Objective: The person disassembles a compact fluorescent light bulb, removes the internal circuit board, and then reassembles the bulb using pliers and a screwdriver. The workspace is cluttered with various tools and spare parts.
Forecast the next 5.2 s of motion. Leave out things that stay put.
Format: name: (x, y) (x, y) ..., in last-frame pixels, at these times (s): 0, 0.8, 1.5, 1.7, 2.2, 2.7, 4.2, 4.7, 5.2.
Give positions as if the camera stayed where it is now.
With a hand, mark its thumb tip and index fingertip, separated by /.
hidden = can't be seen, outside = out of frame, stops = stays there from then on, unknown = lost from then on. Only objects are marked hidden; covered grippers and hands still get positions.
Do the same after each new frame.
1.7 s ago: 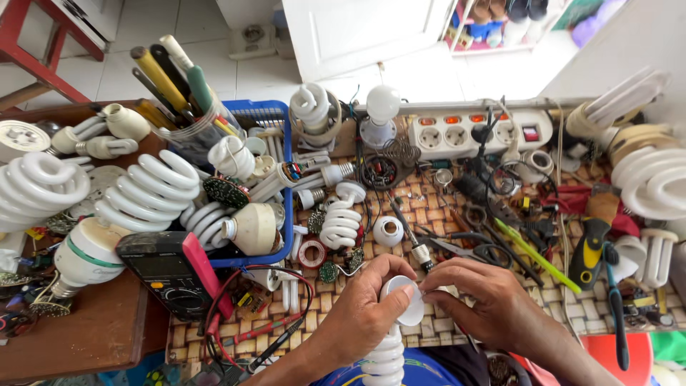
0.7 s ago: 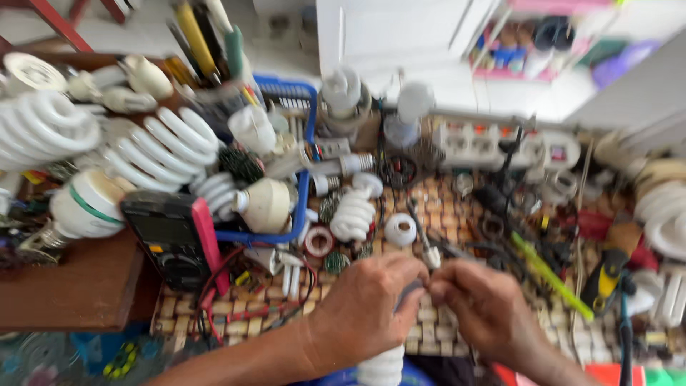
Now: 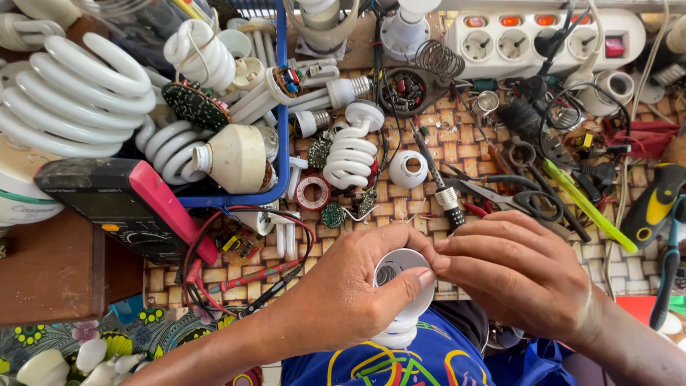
white plastic bulb base housing: (404, 281) (395, 295) (398, 312) (412, 317) (391, 317) (400, 307) (429, 252) (449, 252) (443, 251)
lime green utility knife: (586, 204) (586, 204) (586, 204) (586, 204) (586, 204) (586, 204) (586, 204) (580, 186) (575, 182)
black-handled scissors: (514, 202) (514, 202) (514, 202) (514, 202) (514, 202) (514, 202) (576, 187) (548, 184) (548, 184)
left hand: (427, 272)/(437, 271) (414, 284)/(419, 278) (421, 307)/(425, 303) (422, 297)/(421, 289) (415, 306)/(419, 306) (419, 298)/(422, 292) (450, 246)/(453, 241) (469, 243)/(472, 240) (464, 242)/(472, 239)
right hand: (450, 281)/(444, 261) (445, 266)/(437, 293) (433, 322)/(445, 302) (438, 295)/(440, 304) (443, 319)/(436, 299) (440, 294)/(441, 291) (560, 225)/(593, 207) (586, 193)/(590, 181) (595, 199)/(586, 183)

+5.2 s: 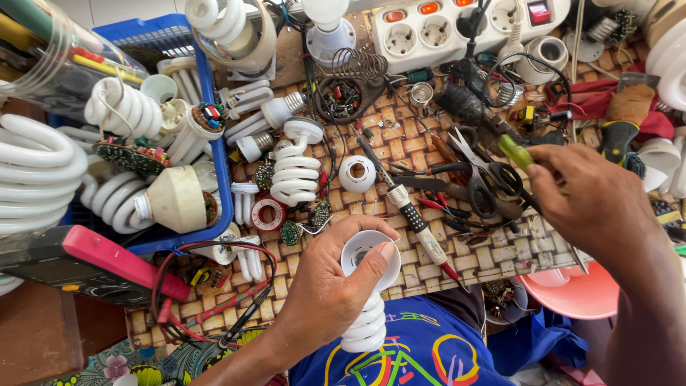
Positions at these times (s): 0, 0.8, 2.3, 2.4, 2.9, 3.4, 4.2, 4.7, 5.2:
white plastic bulb base housing: (370, 259) (359, 264) (365, 275) (367, 276) (372, 298) (379, 308) (386, 319) (389, 333) (384, 304)
lime green utility knife: (521, 158) (430, 268) (423, 270) (424, 270) (455, 284) (448, 302) (454, 305) (448, 318) (439, 304)
left hand: (387, 248)/(397, 243) (375, 243)/(384, 238) (377, 258)/(377, 246) (378, 262)/(375, 248) (390, 281)/(388, 271) (403, 298)/(406, 288) (409, 324)/(412, 313) (402, 344)/(421, 332) (403, 293)/(404, 279)
right hand: (531, 175)/(525, 159) (436, 281)/(425, 247) (427, 277)/(420, 248) (426, 279)/(421, 248) (463, 285)/(434, 256) (456, 303)/(419, 281) (458, 305)/(427, 299) (456, 317)/(426, 303) (443, 303)/(412, 294)

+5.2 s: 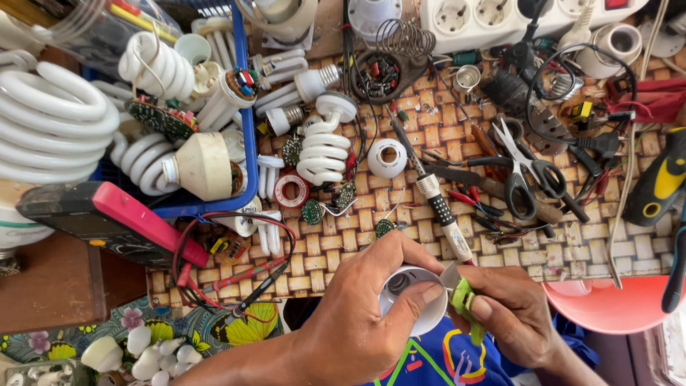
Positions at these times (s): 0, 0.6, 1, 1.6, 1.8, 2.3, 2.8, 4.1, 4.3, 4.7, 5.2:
white plastic bulb base housing: (413, 299) (421, 279) (417, 267) (411, 250) (406, 255) (385, 269) (388, 272) (382, 297) (382, 299) (412, 285) (418, 254)
lime green utility knife: (465, 303) (461, 302) (457, 311) (574, 176) (582, 174) stops
left hand: (436, 290)/(438, 276) (435, 274)/(435, 257) (432, 270)/(435, 249) (414, 235)/(415, 221) (420, 240)/(423, 230) (390, 250)/(400, 242) (399, 253)/(404, 249) (405, 283)/(398, 263) (403, 287)/(403, 263) (429, 272)/(435, 260) (439, 245)/(444, 238)
right hand: (475, 305)/(438, 291) (471, 293)/(439, 303) (467, 292)/(428, 281) (559, 180)/(578, 146) (443, 247)/(438, 231) (408, 258)/(406, 244) (425, 242)/(418, 247) (433, 298)/(413, 273) (430, 293)/(412, 274) (452, 266)/(444, 267) (564, 186)/(573, 181)

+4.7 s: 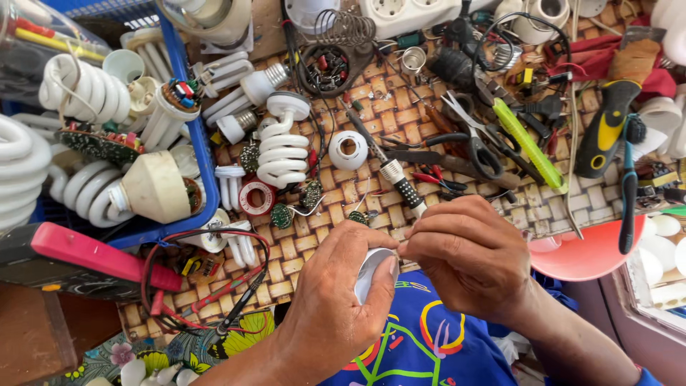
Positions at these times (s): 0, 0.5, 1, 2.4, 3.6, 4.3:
white plastic bulb base housing: (375, 274) (379, 243) (380, 248) (346, 268) stops
black-handled scissors: (478, 135) (478, 135) (487, 142) (421, 262) (418, 272) (420, 275)
left hand: (389, 259)/(394, 246) (398, 230)/(402, 223) (401, 233)/(404, 226) (376, 249)/(378, 246) (377, 254)/(379, 254) (376, 253)/(377, 257)
right hand: (411, 249)/(404, 251) (510, 153)/(518, 148) (497, 168)/(523, 152) (414, 288)/(440, 262) (415, 302)/(445, 266) (416, 300)/(445, 276)

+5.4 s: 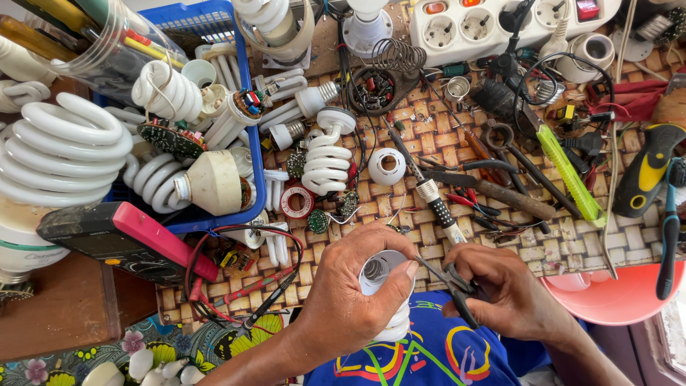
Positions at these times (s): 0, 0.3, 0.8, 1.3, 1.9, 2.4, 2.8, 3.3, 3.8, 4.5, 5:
white plastic bulb base housing: (386, 276) (386, 276) (389, 275) (391, 284) (373, 260) (400, 252) (407, 253) (438, 248) (434, 248) (433, 245) (446, 256)
white spiral bulb with attached circuit board: (393, 322) (393, 322) (393, 322) (393, 322) (393, 322) (393, 322) (393, 322) (383, 303) (390, 306) (404, 274) (411, 259)
black-handled scissors: (451, 285) (521, 195) (549, 157) stops
left hand: (411, 263)/(414, 265) (410, 263)/(415, 260) (404, 262)/(404, 255) (411, 274)/(408, 262) (386, 258)/(395, 242) (407, 283)/(380, 219) (429, 290)/(384, 229) (382, 250)/(379, 230) (409, 256)/(393, 216) (418, 261)/(403, 231) (419, 262)/(405, 230)
right hand: (440, 306)/(481, 293) (522, 235)/(527, 225) (491, 203)/(490, 197) (424, 277)/(418, 267) (436, 271)/(437, 265) (414, 252)/(405, 234) (411, 250)/(405, 242) (439, 244)/(435, 238) (434, 245)/(431, 239) (437, 241)/(433, 235) (445, 251)/(447, 245)

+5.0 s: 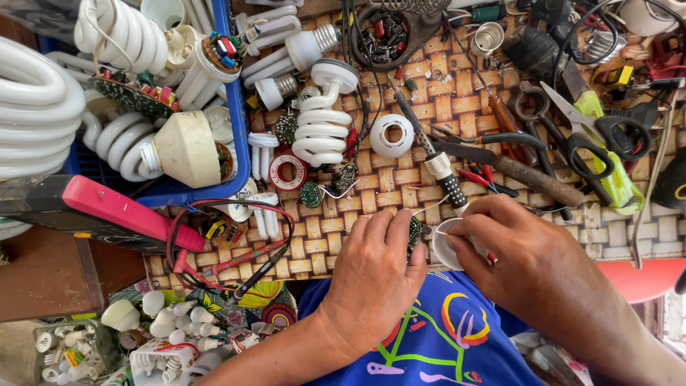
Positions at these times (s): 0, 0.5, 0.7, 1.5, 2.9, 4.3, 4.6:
white plastic bulb base housing: (452, 243) (441, 256) (437, 263) (439, 275) (433, 269) (423, 268) (423, 267)
white spiral bulb with attached circuit board: (412, 244) (356, 296) (349, 304) (341, 312) (345, 317) stops
left hand: (421, 246)/(408, 210) (400, 257)/(406, 221) (397, 268)/(401, 253) (394, 270)/(402, 270) (394, 274)/(390, 271) (397, 276)/(394, 279) (397, 277)/(394, 279)
right hand: (451, 237)/(454, 230) (438, 256)/(446, 251) (436, 261)/(452, 257) (441, 278)/(442, 271) (437, 261)/(448, 271) (426, 268)/(453, 284) (424, 272)/(452, 282)

